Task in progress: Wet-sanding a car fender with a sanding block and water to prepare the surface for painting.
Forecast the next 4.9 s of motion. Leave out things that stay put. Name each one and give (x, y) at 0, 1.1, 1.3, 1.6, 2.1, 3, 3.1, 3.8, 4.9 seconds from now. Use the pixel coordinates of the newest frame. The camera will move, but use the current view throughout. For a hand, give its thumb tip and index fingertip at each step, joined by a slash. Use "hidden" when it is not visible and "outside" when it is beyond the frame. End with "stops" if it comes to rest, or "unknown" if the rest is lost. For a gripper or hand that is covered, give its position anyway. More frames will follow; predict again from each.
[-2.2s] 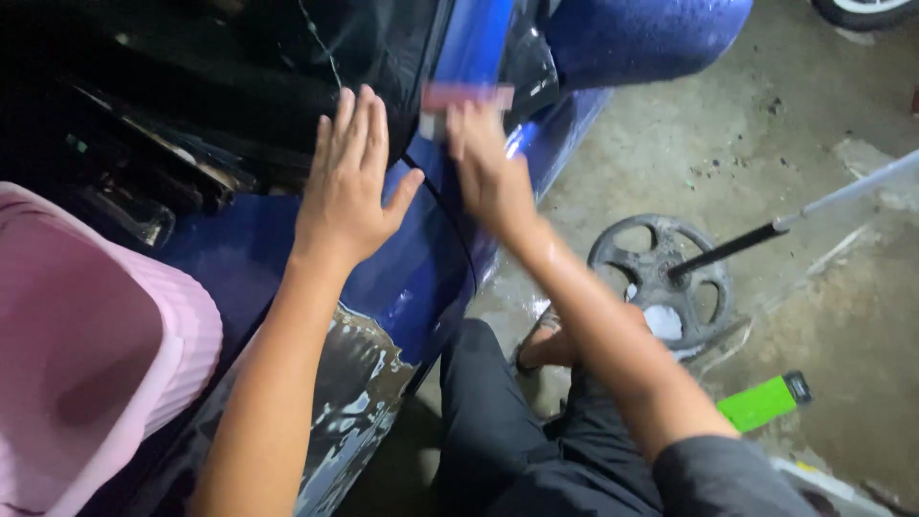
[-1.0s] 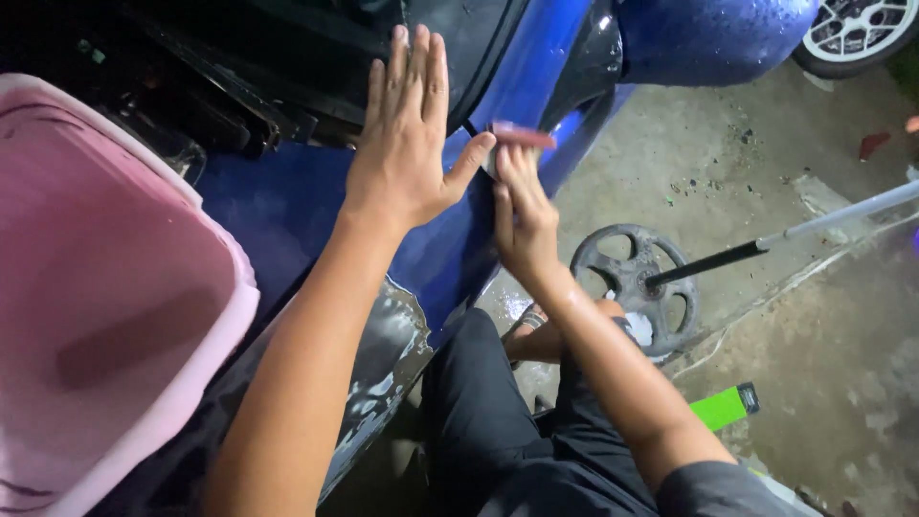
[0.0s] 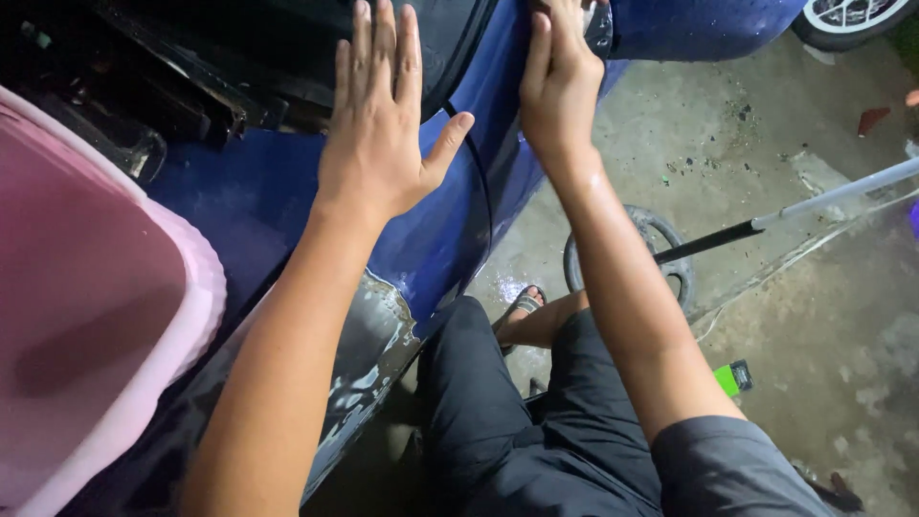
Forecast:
red sanding block with grey sandpaper: hidden outside (478, 98) (506, 19) (494, 86) (510, 19) (511, 14) outside hidden
left hand: (468, 107)/(409, 11) (464, 107)/(407, 10) (465, 105)/(405, 3) (464, 103)/(406, 6) (468, 109)/(399, 7) (463, 100)/outside stops
right hand: (548, 20)/outside (549, 14)/outside (480, 151)/(469, 113) (559, 90)/(517, 30) (490, 128)/(477, 103) (538, 9)/outside (507, 97)/(491, 57) (526, 46)/outside (544, 15)/outside

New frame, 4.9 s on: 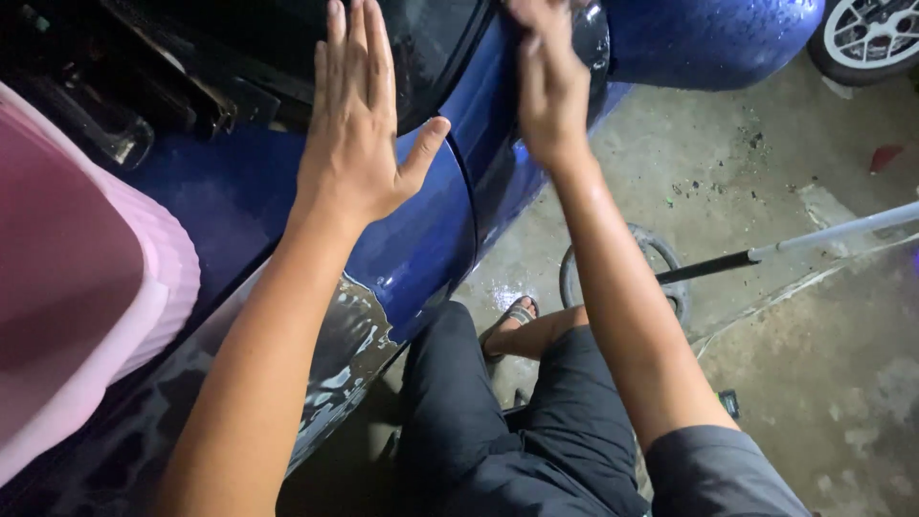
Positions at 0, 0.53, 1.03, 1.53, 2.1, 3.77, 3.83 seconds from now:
red sanding block with grey sandpaper: hidden (515, 20) (464, 132) (482, 98) hidden (510, 86) (511, 68)
left hand: (448, 114)/(372, 11) (441, 110)/(365, 6) (441, 107)/(364, 1) (441, 110)/(371, 10) (441, 108)/(373, 8) outside outside
right hand: (536, 36)/(510, 8) (506, 94)/(487, 56) (499, 162)/(460, 127) (501, 139)/(474, 111) (546, 17)/outside (514, 116)/(505, 82) (520, 108)/(507, 79)

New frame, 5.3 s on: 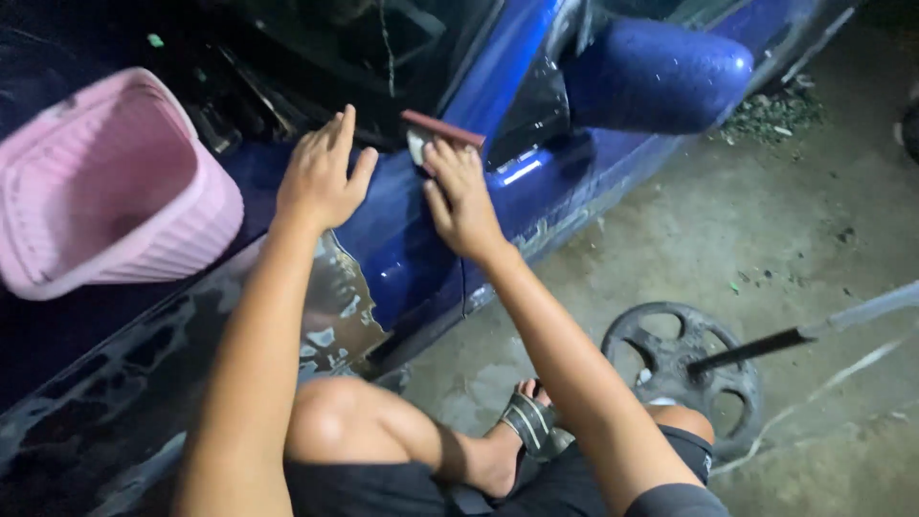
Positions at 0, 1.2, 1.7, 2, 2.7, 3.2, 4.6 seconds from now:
red sanding block with grey sandpaper: (438, 144) (497, 88) (504, 84) (455, 156) (469, 138) (469, 108) (459, 130)
left hand: (375, 154)/(353, 107) (504, 141)/(514, 89) (513, 135)/(524, 85) (482, 190)/(480, 144) (476, 177)/(488, 134) (481, 143)/(489, 101) (478, 168)/(481, 130)
right hand: (428, 181)/(425, 143) (543, 254)/(528, 248) (566, 237)/(538, 238) stops

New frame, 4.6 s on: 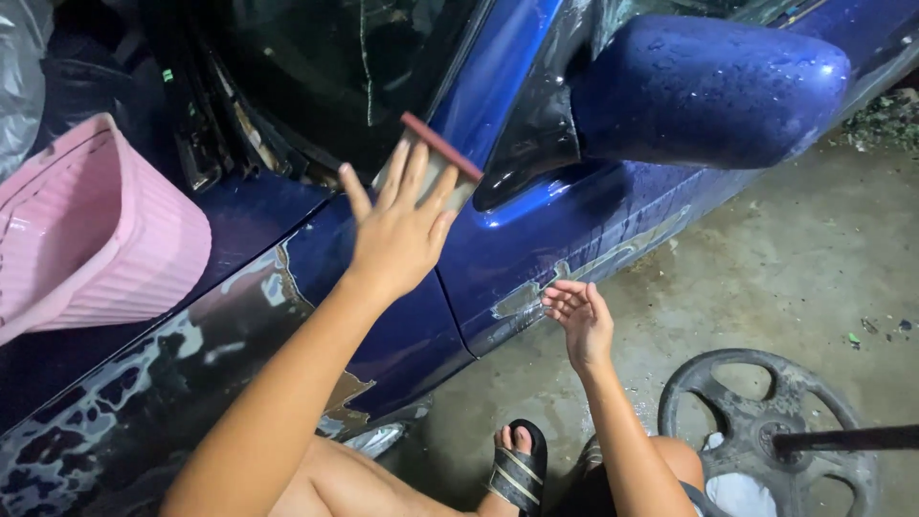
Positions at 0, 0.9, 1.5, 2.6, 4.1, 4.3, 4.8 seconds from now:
red sanding block with grey sandpaper: (428, 167) (468, 47) (494, 48) (456, 108) (449, 131) (449, 139) (439, 145)
left hand: (452, 210)/(456, 165) (492, 100)/(491, 44) (511, 103)/(519, 46) (472, 154)/(482, 104) (467, 173)/(475, 123) (464, 184)/(474, 139) (459, 188)/(465, 141)
right hand: (594, 283)/(557, 283) (539, 293)/(534, 312) (538, 290)/(534, 314) (562, 287)/(531, 310) (555, 289)/(533, 307) stops

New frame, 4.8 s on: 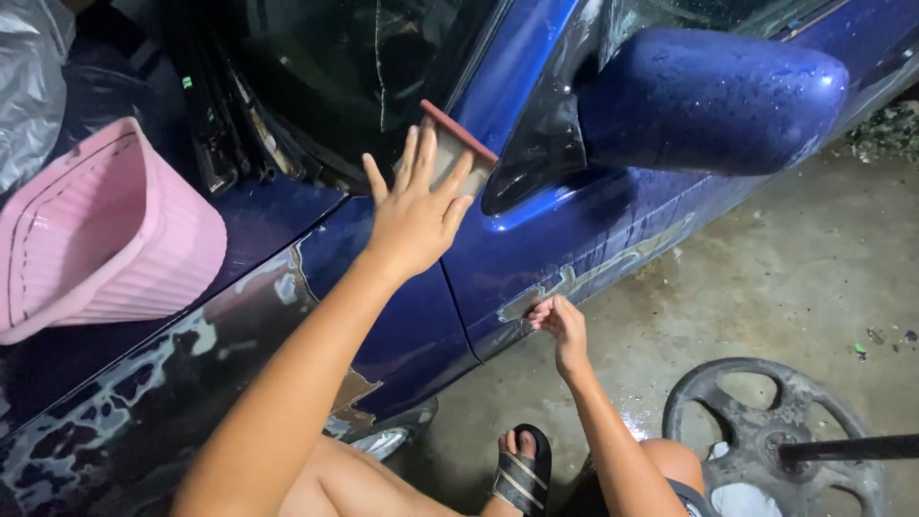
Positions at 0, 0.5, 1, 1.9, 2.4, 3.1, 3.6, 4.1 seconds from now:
red sanding block with grey sandpaper: (448, 152) (455, 142) (497, 120) (434, 213) (429, 222) (405, 191) (427, 156) (418, 153)
left hand: (467, 195)/(474, 149) (475, 188)/(481, 140) (510, 171)/(523, 125) (477, 264)/(468, 209) (471, 271)/(457, 215) (461, 246)/(430, 182) (484, 231)/(449, 150) (476, 231)/(440, 145)

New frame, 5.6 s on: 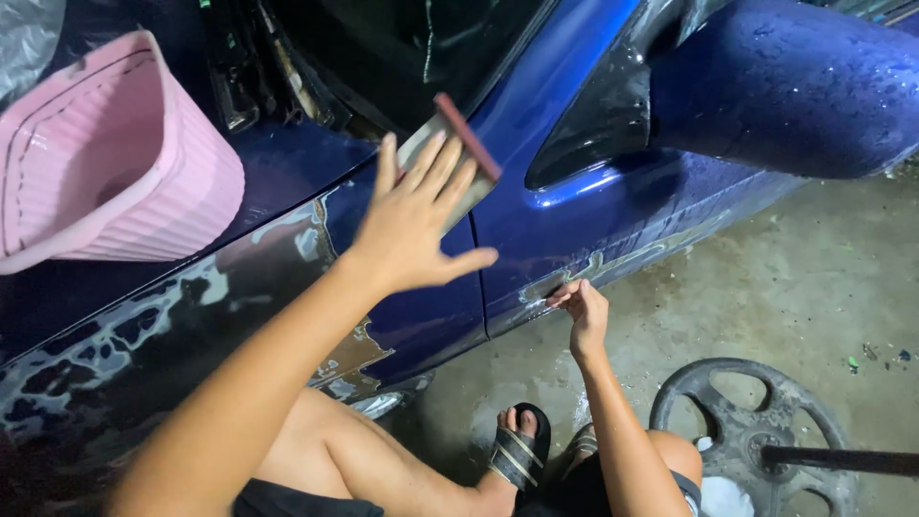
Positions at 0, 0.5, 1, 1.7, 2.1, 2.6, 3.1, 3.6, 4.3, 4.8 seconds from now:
red sanding block with grey sandpaper: (448, 162) (447, 172) (452, 196) (464, 155) (432, 182) (447, 171) (500, 119) (553, 88) (532, 115) (559, 86)
left hand: (497, 251)/(470, 156) (499, 266)/(476, 167) (503, 292)/(482, 190) (516, 255)/(486, 151) (485, 276)/(458, 177) (496, 269)/(473, 168) (545, 218)/(524, 122) (589, 178)/(578, 89) (575, 199)/(564, 114) (595, 168)/(584, 82)

